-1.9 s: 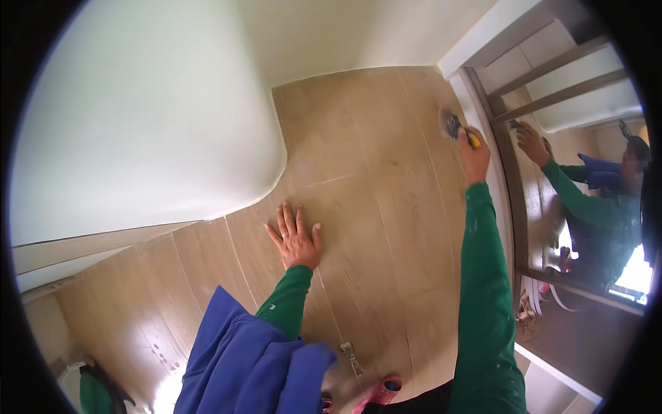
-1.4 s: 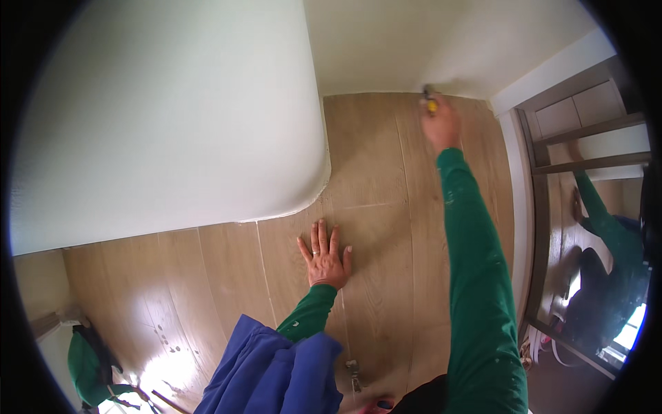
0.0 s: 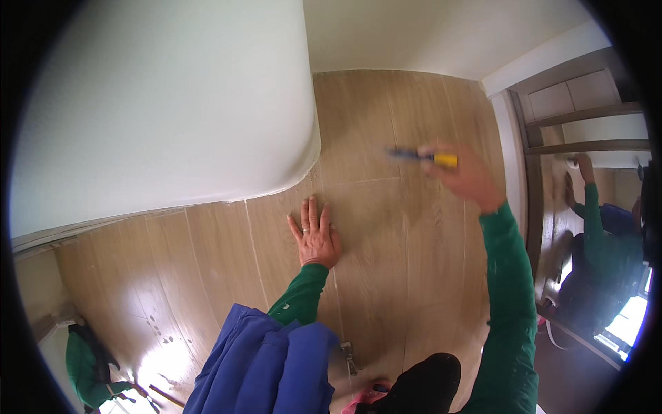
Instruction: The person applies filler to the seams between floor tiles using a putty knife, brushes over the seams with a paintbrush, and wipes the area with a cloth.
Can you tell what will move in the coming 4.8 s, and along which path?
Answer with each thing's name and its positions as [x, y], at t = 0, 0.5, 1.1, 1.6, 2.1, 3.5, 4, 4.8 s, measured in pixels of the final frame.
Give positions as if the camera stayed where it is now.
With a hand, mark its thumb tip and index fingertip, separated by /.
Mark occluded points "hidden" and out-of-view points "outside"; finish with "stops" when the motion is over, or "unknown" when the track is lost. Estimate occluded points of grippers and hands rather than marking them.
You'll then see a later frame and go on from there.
paintbrush with black and yellow handle: [414, 156] [420, 279] [441, 274] [432, 326] [447, 282] [418, 271] [425, 278] [418, 347]
right hand: [421, 157]/[419, 143] [426, 278]/[426, 265] [446, 281]/[449, 265] [438, 329]/[441, 320] [445, 297]/[450, 287] [420, 287]/[424, 274] [429, 299]/[436, 287] [424, 336]/[428, 335]

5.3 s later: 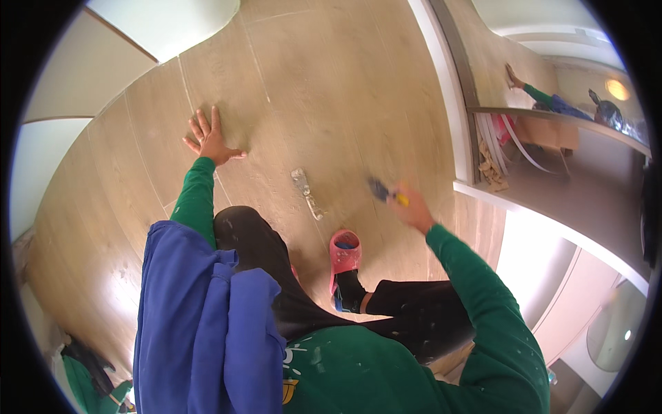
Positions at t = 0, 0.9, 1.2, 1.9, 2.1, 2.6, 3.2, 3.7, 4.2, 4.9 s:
paintbrush with black and yellow handle: [384, 193] [394, 181] [387, 162] [417, 212] [425, 257] [430, 254] [432, 255] [433, 241] [373, 118] [399, 196]
filler-covered metal putty knife: [307, 194] [307, 194] [307, 194] [307, 194] [307, 194] [307, 194] [307, 194] [307, 194] [307, 194] [295, 181]
right hand: [385, 198]/[389, 193] [390, 184]/[391, 183] [389, 171]/[385, 172] [418, 215]/[415, 216] [424, 256]/[424, 258] [431, 251]/[430, 253] [437, 257]/[435, 256] [441, 245]/[439, 245] [369, 133]/[373, 128] [402, 200]/[403, 201]

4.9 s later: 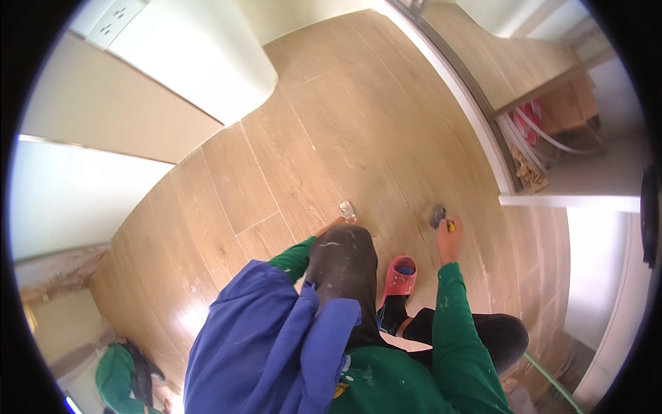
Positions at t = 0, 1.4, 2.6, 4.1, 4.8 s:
paintbrush with black and yellow handle: [442, 217] [450, 180] [426, 184] [406, 197] [406, 197]
filler-covered metal putty knife: [350, 215] [256, 217] [256, 218] [331, 106] [344, 84]
left hand: [343, 243]/[348, 231] [266, 223]/[253, 218] [270, 222]/[257, 218] [357, 153]/[372, 133] [228, 201]/[215, 202]
right hand: [444, 220]/[447, 222] [450, 187]/[453, 182] [422, 196]/[427, 189] [337, 111]/[328, 123] [347, 76]/[342, 81]

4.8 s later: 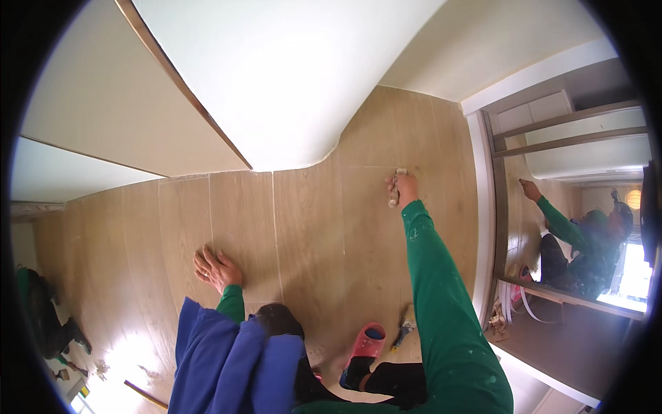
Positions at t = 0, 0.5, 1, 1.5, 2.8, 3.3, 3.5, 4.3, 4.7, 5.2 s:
filler-covered metal putty knife: [396, 188] [401, 182] [347, 184] [393, 188] [345, 195] [351, 146] [347, 144] [353, 170] [352, 249] [357, 139]
right hand: [399, 175]/[393, 176] [401, 169]/[396, 170] [357, 173]/[354, 176] [396, 175]/[390, 175] [336, 176]/[334, 176] [348, 145]/[349, 143] [345, 144]/[346, 142] [349, 176]/[351, 170] [353, 253]/[356, 248] [353, 139]/[354, 135]

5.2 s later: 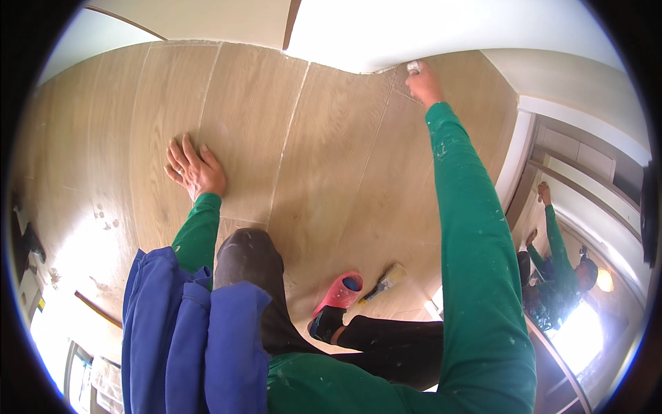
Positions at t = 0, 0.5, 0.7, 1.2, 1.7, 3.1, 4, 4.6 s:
paintbrush with black and yellow handle: [382, 285] [382, 285] [382, 285] [382, 285] [382, 285] [382, 285] [382, 285] [385, 271]
filler-covered metal putty knife: [414, 71] [399, 84] [387, 116] [352, 213] [372, 166] [358, 193] [347, 243] [232, 204]
right hand: [410, 70]/[411, 67] [396, 85]/[398, 81] [386, 117]/[388, 112] [352, 216]/[357, 209] [369, 169]/[373, 164] [357, 198]/[359, 192] [360, 239]/[359, 232] [366, 258]/[376, 260]

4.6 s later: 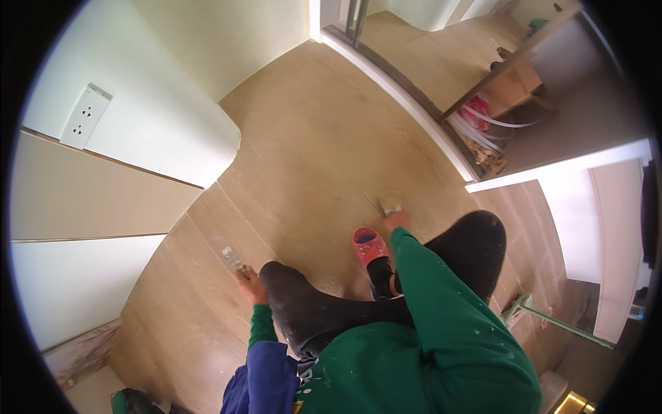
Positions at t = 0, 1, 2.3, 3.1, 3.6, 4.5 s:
paintbrush with black and yellow handle: [393, 212] [322, 178] [286, 138] [249, 148] [249, 110] [219, 100]
filler-covered metal putty knife: [236, 264] [243, 256] [246, 255] [240, 264] [245, 262] [246, 264]
left hand: [239, 270]/[237, 272] [251, 261]/[245, 262] [255, 261]/[248, 261] [251, 267]/[243, 268] stops
right hand: [370, 220]/[385, 214] [331, 188]/[335, 186] [300, 152]/[303, 148] [270, 144]/[273, 142] [267, 114]/[269, 111] [231, 97]/[230, 97]

